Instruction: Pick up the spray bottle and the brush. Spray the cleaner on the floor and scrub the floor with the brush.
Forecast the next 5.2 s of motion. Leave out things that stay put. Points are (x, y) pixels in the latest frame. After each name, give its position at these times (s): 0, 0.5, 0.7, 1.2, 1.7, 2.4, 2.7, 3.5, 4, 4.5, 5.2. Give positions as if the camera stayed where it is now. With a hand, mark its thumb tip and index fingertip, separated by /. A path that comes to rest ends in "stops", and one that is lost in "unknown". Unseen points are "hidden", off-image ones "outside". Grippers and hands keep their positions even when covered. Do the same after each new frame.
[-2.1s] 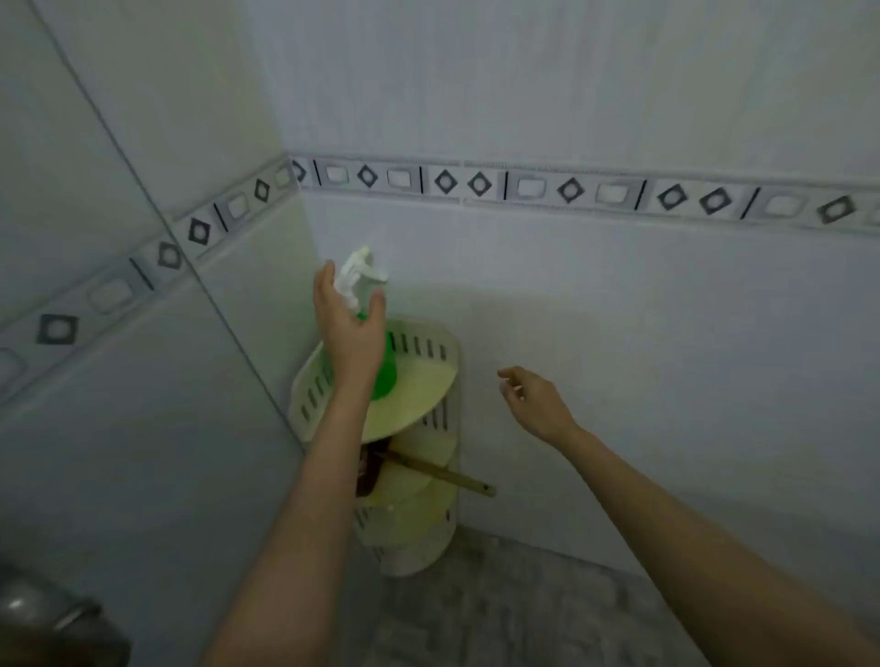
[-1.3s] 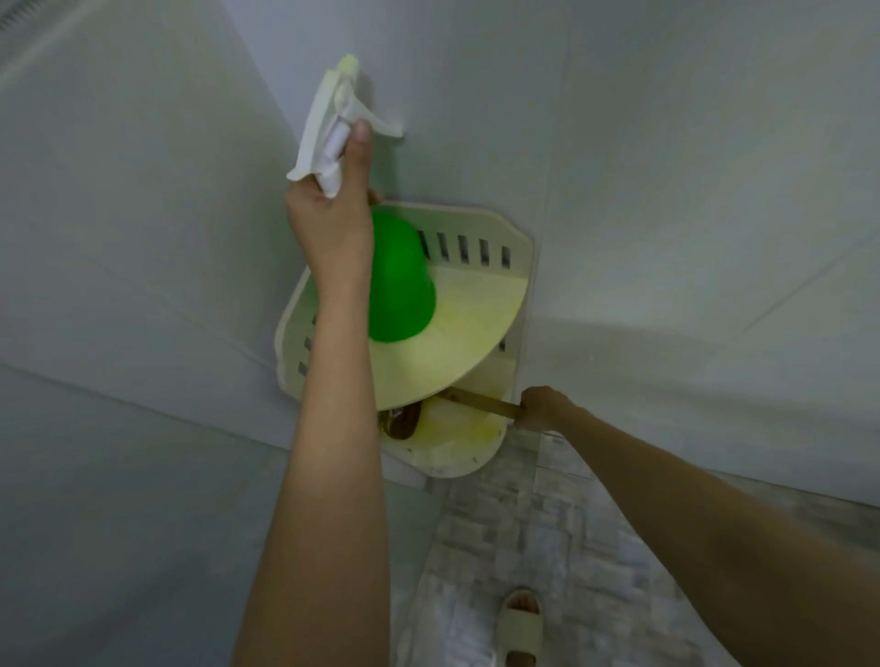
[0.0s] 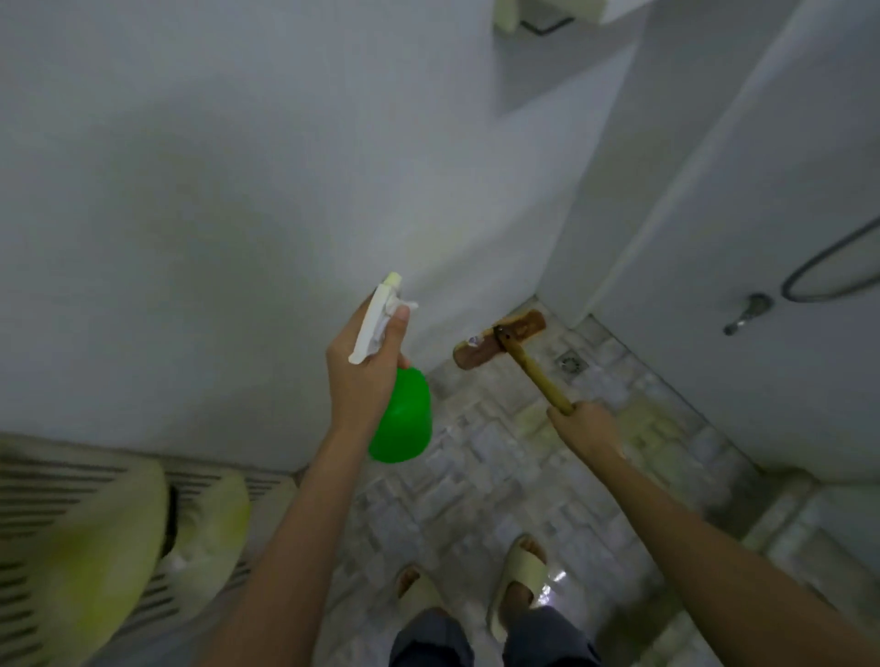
green spray bottle with white trigger: (399, 395) (540, 420) (537, 431) (528, 443) (540, 454) (547, 453) (536, 453) (535, 450) (549, 441) (555, 442) (530, 445)
wooden-handled scrub brush: (514, 349) (674, 371) (666, 397) (648, 426) (651, 448) (649, 449) (646, 455) (649, 448) stops
left hand: (399, 311)/(392, 293) (585, 364)/(583, 369) (589, 391)/(584, 398) (582, 423)/(568, 434) (592, 430)/(586, 437) (596, 429)/(586, 443) (593, 434)/(581, 445) (593, 434)/(581, 444) (594, 419)/(585, 433) (597, 419)/(591, 435) (592, 433)/(583, 440)
right hand: (549, 409)/(563, 430) (673, 423)/(671, 441) (663, 441)/(659, 455) (641, 451)/(637, 459) (645, 470)/(640, 477) (649, 470)/(656, 458) (653, 472)/(655, 441) (660, 465)/(662, 453) (659, 465)/(661, 447) stops

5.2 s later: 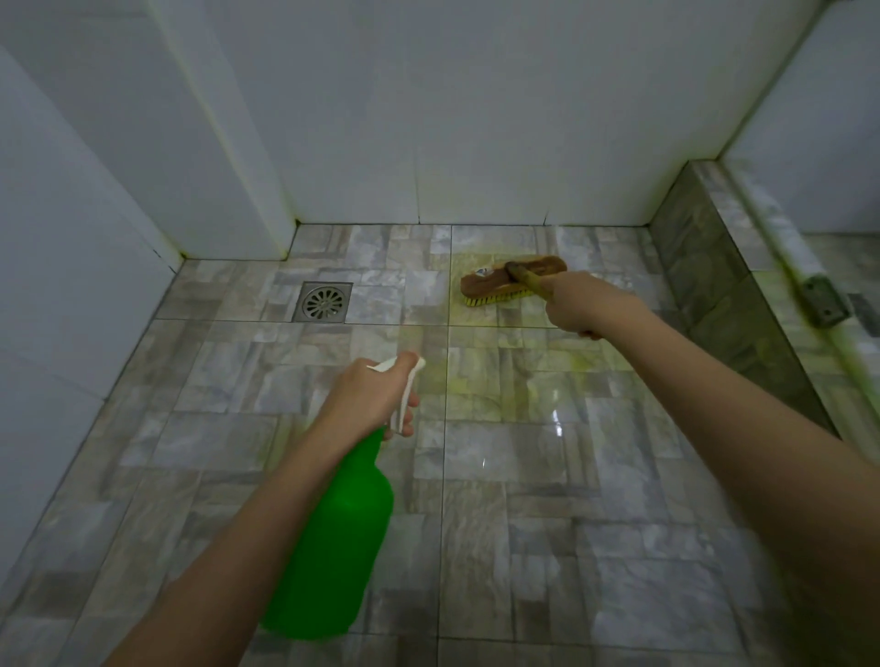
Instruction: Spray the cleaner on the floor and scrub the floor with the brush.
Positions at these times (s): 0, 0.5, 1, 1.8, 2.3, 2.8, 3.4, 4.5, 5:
green spray bottle with white trigger: (346, 496) (319, 531) (255, 611) (425, 507) (465, 452) (419, 385) (416, 365) (442, 369) (450, 362)
wooden-handled scrub brush: (523, 276) (522, 280) (511, 284) (625, 308) (644, 311) (590, 290) (553, 226) (614, 236) (626, 237)
left hand: (415, 349)/(418, 382) (369, 385)/(367, 432) (312, 440)/(315, 486) (516, 383)/(508, 419) (536, 338)/(531, 373) (464, 271)/(461, 303) (439, 239)/(454, 274) (448, 250)/(468, 267) (444, 245)/(465, 257)
right hand: (562, 299)/(524, 266) (558, 309)/(528, 270) (547, 320)/(506, 270) (660, 338)/(641, 320) (677, 350)/(657, 322) (629, 327)/(590, 279) (586, 258)/(549, 219) (640, 273)/(614, 229) (652, 266)/(620, 222)

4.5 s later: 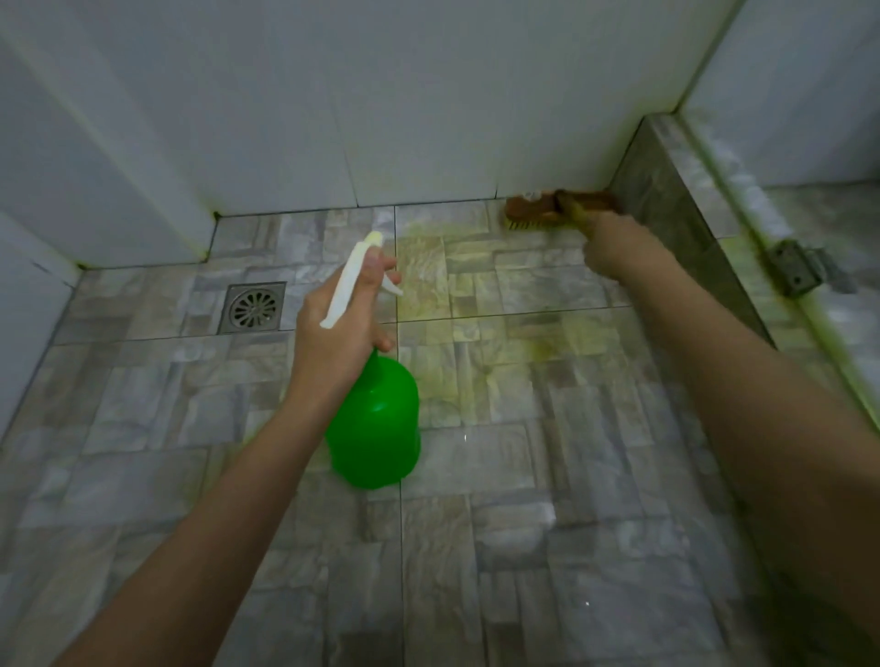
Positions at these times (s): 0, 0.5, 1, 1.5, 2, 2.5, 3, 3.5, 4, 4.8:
green spray bottle with white trigger: (374, 391) (381, 384) (399, 377) (377, 385) (343, 377) (308, 382) (297, 378) (308, 376) (287, 378) (273, 404)
wooden-handled scrub brush: (568, 209) (582, 208) (587, 219) (577, 267) (530, 245) (518, 196) (529, 205) (469, 202) (446, 211) (431, 255)
left hand: (365, 248)/(396, 265) (358, 243)/(389, 253) (368, 215)/(409, 234) (347, 246)/(383, 253) (307, 239)/(347, 249) (272, 241)/(321, 254) (247, 243)/(294, 251) (271, 237)/(308, 234) (235, 236)/(283, 247) (231, 253)/(279, 259)
right hand: (598, 249)/(567, 201) (612, 240)/(574, 192) (629, 245)/(613, 228) (620, 292)/(596, 270) (569, 289)/(526, 232) (535, 235)/(518, 181) (516, 269)/(529, 233) (489, 268)/(486, 227) (477, 255)/(445, 196) (471, 284)/(427, 232)

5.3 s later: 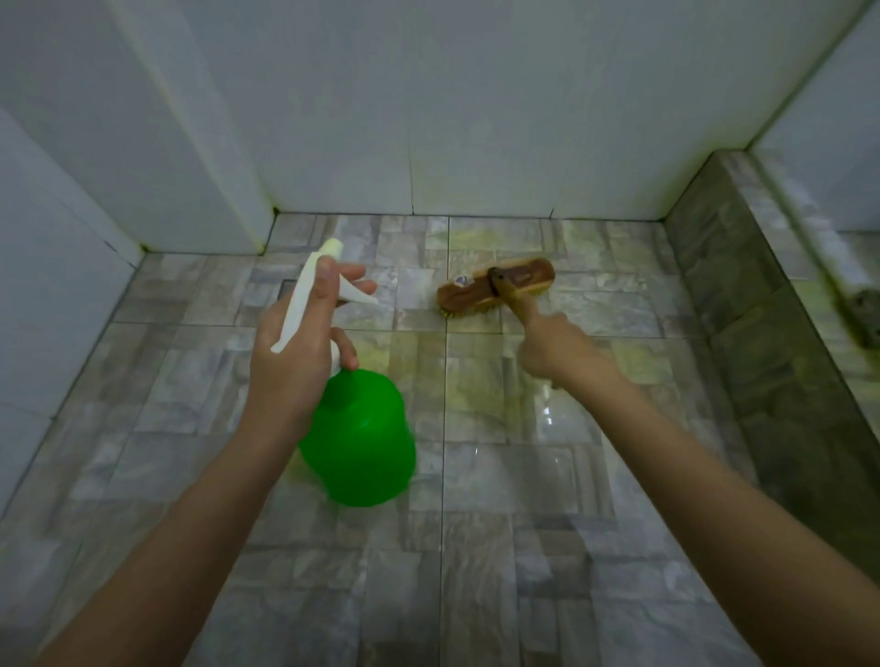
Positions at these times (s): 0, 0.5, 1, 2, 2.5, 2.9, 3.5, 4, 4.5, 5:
green spray bottle with white trigger: (353, 403) (362, 408) (354, 407) (429, 418) (526, 473) (530, 494) (514, 482) (495, 445) (440, 433) (388, 458)
wooden-handled scrub brush: (505, 287) (503, 251) (501, 295) (593, 272) (636, 272) (645, 291) (671, 339) (646, 276) (586, 264) (526, 233)
left hand: (322, 255)/(364, 270) (335, 263)/(377, 273) (327, 260)/(372, 278) (453, 262)/(483, 293) (521, 302)/(568, 321) (542, 316)/(588, 331) (512, 317)/(560, 332) (475, 296)/(517, 293) (416, 298)/(457, 304) (362, 310)/(408, 326)
right hand: (530, 342)/(509, 276) (519, 289)/(511, 244) (514, 323)/(505, 278) (610, 308)/(592, 260) (652, 306)/(633, 262) (659, 330)/(642, 281) (688, 386)/(682, 331) (662, 319)/(652, 272) (604, 305)/(588, 250) (540, 268)/(526, 222)

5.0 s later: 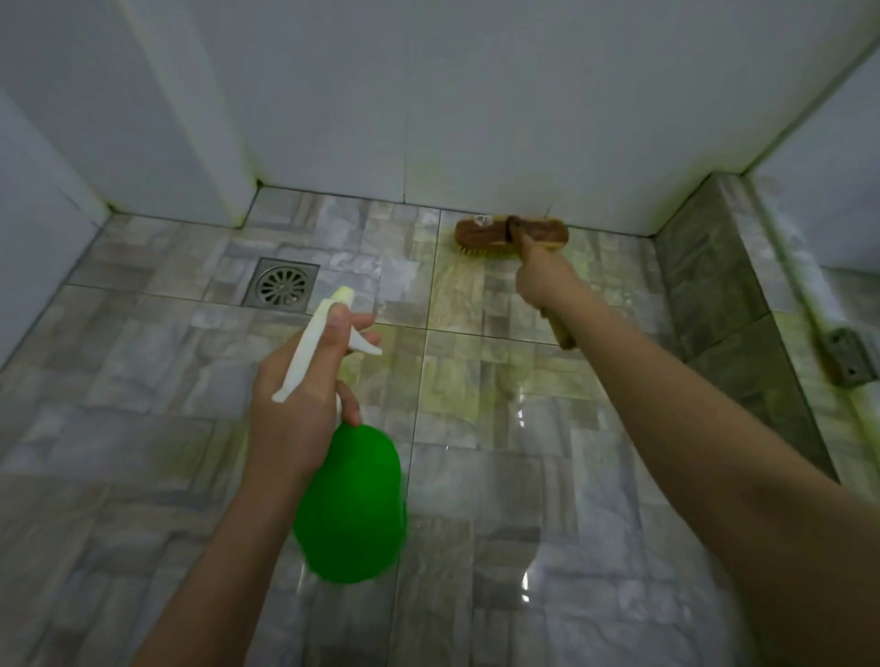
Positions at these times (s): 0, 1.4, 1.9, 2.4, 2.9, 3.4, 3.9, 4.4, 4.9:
green spray bottle with white trigger: (348, 463) (41, 483) outside outside outside outside outside outside outside
wooden-handled scrub brush: (517, 235) (358, 282) (349, 261) (334, 208) (253, 255) (244, 269) (175, 279) (172, 281) (153, 291)
left hand: (334, 301)/(382, 323) (46, 274)/(111, 292) outside outside outside outside outside outside outside
right hand: (528, 272)/(519, 224) (379, 321)/(377, 279) (354, 300)/(356, 242) (330, 248)/(351, 211) (274, 309)/(269, 248) (268, 320)/(256, 264) (212, 310)/(190, 269) (223, 278)/(192, 274) (197, 280)/(169, 286)

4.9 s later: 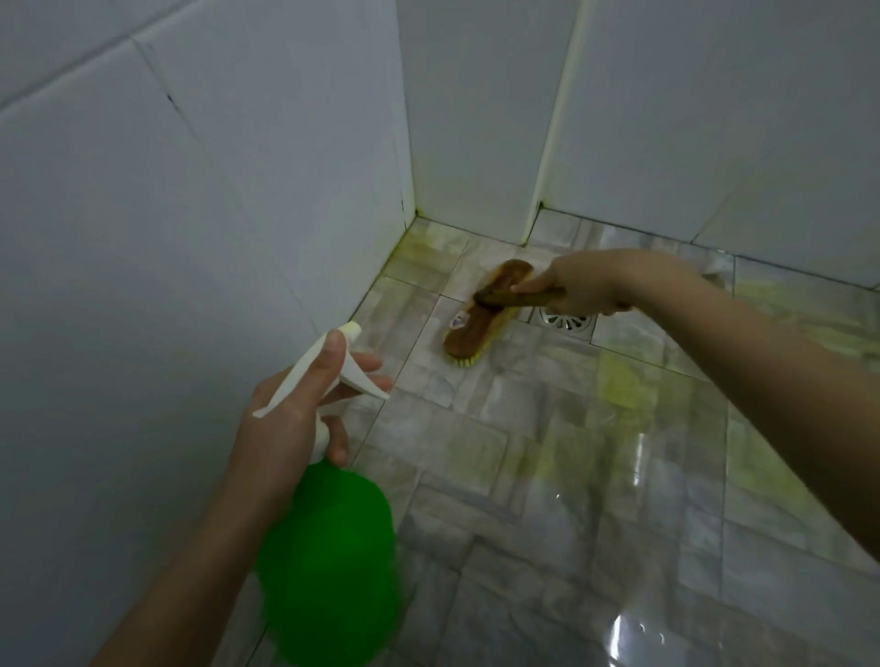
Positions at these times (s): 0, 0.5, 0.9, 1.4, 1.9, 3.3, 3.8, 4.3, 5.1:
green spray bottle with white trigger: (327, 510) (313, 586) (299, 649) outside outside outside outside (460, 644) (503, 648)
wooden-handled scrub brush: (496, 300) (535, 338) (494, 379) (460, 407) (419, 458) (643, 551) (666, 484) (633, 377) (654, 465)
left hand: (337, 324)/(382, 351) (331, 365)/(375, 388) (335, 430)/(377, 451) (256, 490)/(301, 504) (209, 545)/(267, 540) (477, 517)/(516, 552) (509, 462)/(544, 506) (517, 431)/(558, 462) (580, 447)/(611, 475)
right hand: (546, 298)/(507, 297) (599, 358)/(555, 336) (554, 406)/(513, 375) (519, 433)/(477, 400) (480, 491)/(435, 450) (681, 658)/(657, 551) (708, 567)/(680, 479) (674, 425)/(639, 368) (717, 554)/(680, 471)

